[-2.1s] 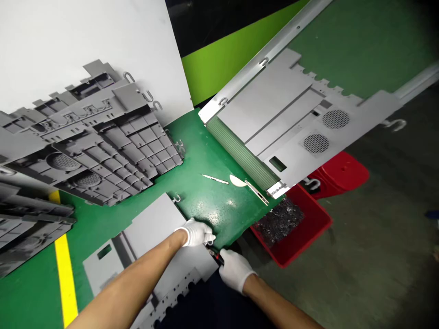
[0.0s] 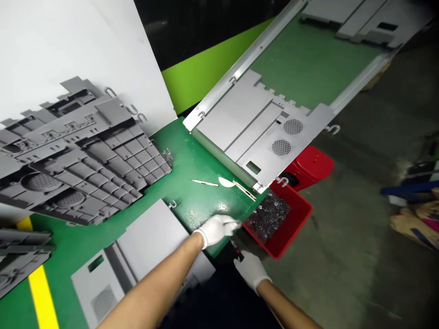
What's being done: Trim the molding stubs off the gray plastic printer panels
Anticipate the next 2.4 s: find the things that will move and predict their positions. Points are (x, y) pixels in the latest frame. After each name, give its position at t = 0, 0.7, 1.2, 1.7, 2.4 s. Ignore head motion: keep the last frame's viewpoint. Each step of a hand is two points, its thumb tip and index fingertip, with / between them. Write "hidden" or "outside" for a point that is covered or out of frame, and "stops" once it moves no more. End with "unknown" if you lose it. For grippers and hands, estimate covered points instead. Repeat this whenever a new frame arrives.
gray plastic printer panel: (141, 265) (154, 259) (151, 257) stops
red and black cutting pliers: (237, 251) (179, 217) (177, 215) (177, 214) (175, 210)
left hand: (235, 226)/(234, 230) (185, 198)/(176, 207) (182, 198)/(175, 207) (183, 200)/(176, 207) (180, 195)/(174, 203)
right hand: (238, 260)/(238, 263) (175, 216)/(184, 226) (174, 215)/(183, 225) (173, 213)/(184, 221) (173, 211)/(183, 219)

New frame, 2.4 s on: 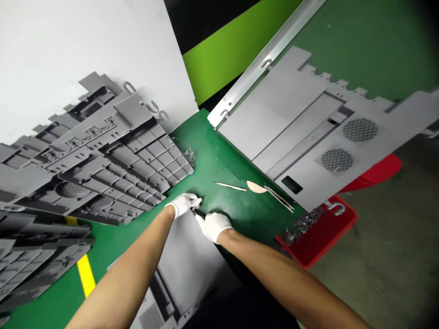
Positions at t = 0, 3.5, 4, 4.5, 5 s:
red and black cutting pliers: (200, 215) outside stops
slim metal trimming knife: (230, 186) outside outside outside outside
left hand: (205, 200)/(198, 206) outside outside outside outside

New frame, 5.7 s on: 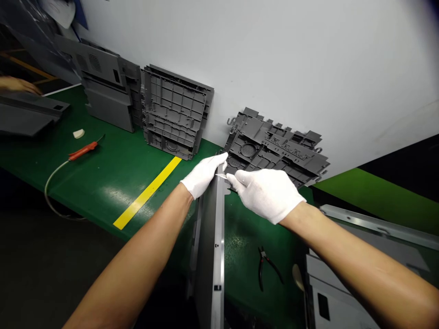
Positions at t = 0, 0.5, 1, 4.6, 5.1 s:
gray plastic printer panel: (213, 247) (212, 247) (210, 246) (221, 255) (219, 249)
slim metal trimming knife: (227, 178) (225, 180) (221, 194) hidden hidden
left hand: (229, 152)/(224, 170) (226, 153)/(221, 171) (224, 153)/(221, 172) (216, 163)/(210, 169) unknown
right hand: (229, 178)/(244, 186) (226, 181)/(239, 189) (224, 190)/(242, 205) unknown

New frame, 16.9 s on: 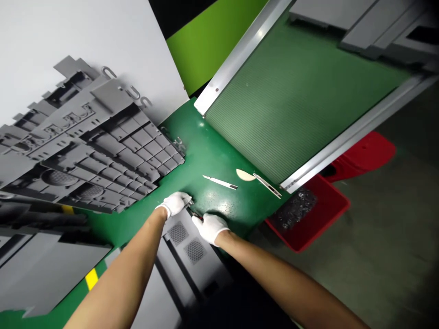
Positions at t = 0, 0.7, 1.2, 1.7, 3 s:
gray plastic printer panel: (168, 274) (163, 275) (164, 278) (163, 281) (153, 258)
left hand: (193, 199)/(191, 205) (192, 199)/(192, 204) (192, 200)/(191, 204) (193, 200)/(191, 205) (218, 204)/(219, 207)

